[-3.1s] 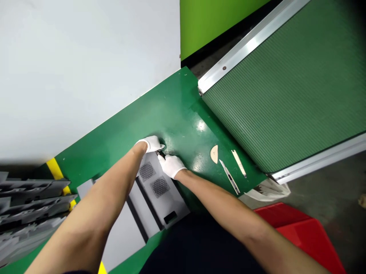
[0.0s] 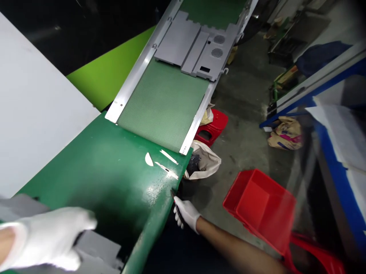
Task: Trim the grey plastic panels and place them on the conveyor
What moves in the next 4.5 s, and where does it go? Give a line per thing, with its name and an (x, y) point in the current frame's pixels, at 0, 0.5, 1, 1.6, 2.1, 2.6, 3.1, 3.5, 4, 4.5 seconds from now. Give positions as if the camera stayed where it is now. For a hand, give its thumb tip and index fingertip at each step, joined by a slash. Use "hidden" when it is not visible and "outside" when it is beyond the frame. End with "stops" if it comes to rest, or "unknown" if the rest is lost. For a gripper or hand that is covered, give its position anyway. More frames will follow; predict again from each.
black-handled cutting pliers: (174, 198) (171, 191) (162, 200) (160, 198) stops
right hand: (175, 197)/(174, 211) (169, 186)/(171, 197) (161, 200)/(170, 204) (157, 200)/(165, 202) (157, 199)/(165, 202) (159, 202)/(164, 202) (157, 198)/(165, 203) stops

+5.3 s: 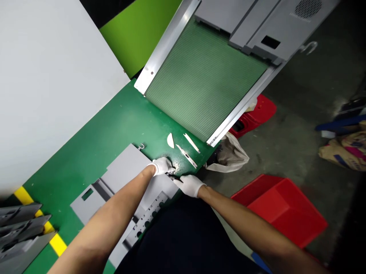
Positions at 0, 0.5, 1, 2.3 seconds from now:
left hand: (176, 172)/(171, 171) (177, 172)/(171, 173) (179, 171)/(173, 174) (199, 153)/(198, 145)
right hand: (174, 183)/(180, 184) (173, 180)/(179, 184) (171, 178)/(179, 183) (177, 170)/(179, 181)

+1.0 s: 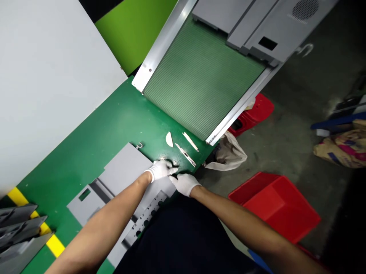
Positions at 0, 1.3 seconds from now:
left hand: (178, 170)/(171, 173) (197, 152)/(197, 144)
right hand: (170, 177)/(177, 182) (176, 169)/(177, 180)

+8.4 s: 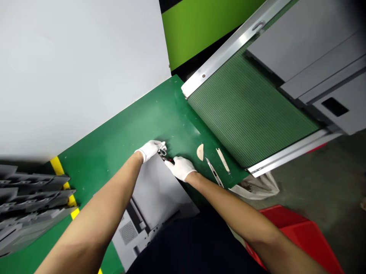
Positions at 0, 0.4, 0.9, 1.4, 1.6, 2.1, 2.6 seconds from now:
left hand: (169, 142)/(167, 150) (165, 143)/(164, 150) (164, 144)/(164, 151) (167, 148)/(163, 153) (169, 151)/(163, 156) (167, 149)/(162, 154) (165, 147)/(160, 153)

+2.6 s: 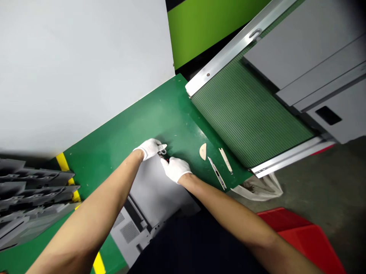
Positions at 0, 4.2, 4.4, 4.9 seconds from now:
black-handled cutting pliers: (165, 158) (187, 179) stops
trimming knife: (217, 174) hidden hidden outside
left hand: (168, 146)/(163, 152) (27, 196)/(39, 202) (32, 194)/(42, 202) (33, 196)/(37, 207)
right hand: (163, 160)/(170, 166) outside outside outside

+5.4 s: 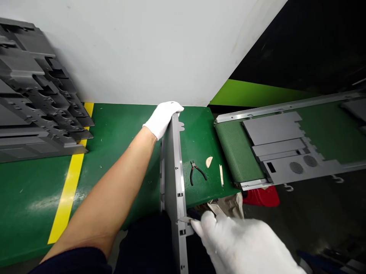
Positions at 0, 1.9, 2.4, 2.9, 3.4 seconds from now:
grey plastic panel: (175, 192) (175, 182) (175, 178) stops
trimming knife: (187, 221) (177, 127) (200, 99) (178, 116) (180, 118)
left hand: (183, 109)/(176, 114) (179, 94)/(174, 111) (179, 106)/(176, 113) (178, 94)/(174, 110) (180, 96)/(176, 111)
right hand: (203, 233)/(213, 242) (182, 125)/(193, 135) (203, 97)/(210, 120) (179, 113)/(193, 125) (182, 116)/(196, 125)

